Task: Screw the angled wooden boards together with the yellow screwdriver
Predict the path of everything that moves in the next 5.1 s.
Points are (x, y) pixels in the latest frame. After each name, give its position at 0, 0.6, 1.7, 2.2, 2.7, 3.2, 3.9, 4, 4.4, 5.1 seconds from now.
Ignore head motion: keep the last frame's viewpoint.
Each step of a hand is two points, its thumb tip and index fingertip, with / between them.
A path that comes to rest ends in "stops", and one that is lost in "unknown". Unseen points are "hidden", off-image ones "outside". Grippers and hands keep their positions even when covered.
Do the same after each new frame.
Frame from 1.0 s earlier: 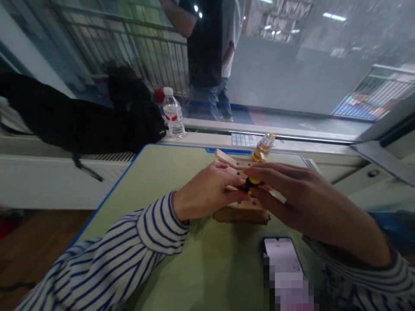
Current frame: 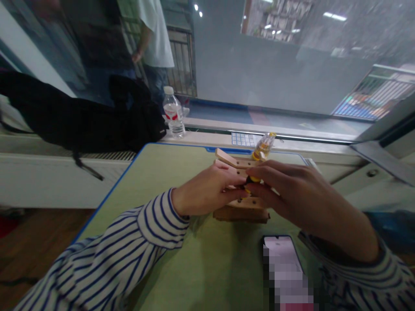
right hand: (253, 188)/(244, 174) (254, 192)/(241, 180) (251, 190)/(241, 173) (256, 192)/(236, 181) (252, 192)/(237, 178) (251, 193)/(238, 175) (250, 192)/(240, 179) (250, 191)/(240, 177) stops

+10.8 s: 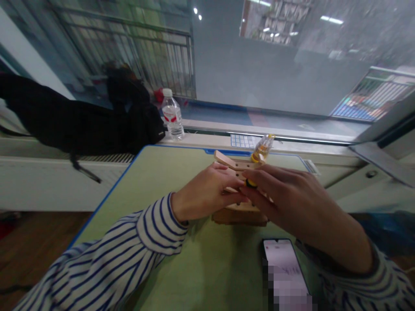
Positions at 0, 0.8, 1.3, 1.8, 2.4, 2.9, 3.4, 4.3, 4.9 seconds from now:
left hand: (249, 199)/(251, 199) (247, 197)/(248, 199) (248, 199)/(251, 200) (249, 199)/(249, 199) (249, 196)/(249, 200) (251, 199)/(252, 199) (252, 197)/(252, 198) (222, 204)/(246, 193) (222, 202)/(221, 204)

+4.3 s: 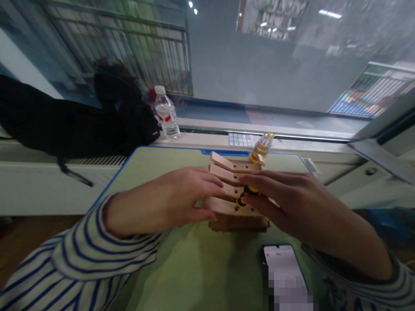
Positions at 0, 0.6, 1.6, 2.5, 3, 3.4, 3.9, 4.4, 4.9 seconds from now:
left hand: (219, 213)/(245, 200) (219, 209)/(218, 211) (251, 203)/(241, 205) (250, 203)/(238, 205) (251, 204)/(247, 208) (250, 203)/(245, 206) (251, 204)/(242, 207) (250, 203)/(246, 208) (253, 205)/(248, 208)

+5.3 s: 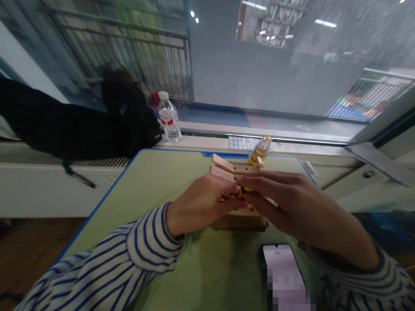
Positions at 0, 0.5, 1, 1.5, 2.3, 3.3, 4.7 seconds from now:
right hand: (250, 200)/(234, 187) (249, 197)/(244, 194) (247, 201)/(241, 191) (252, 202)/(233, 192) (250, 201)/(241, 194) (250, 197)/(234, 183) (251, 199)/(234, 181)

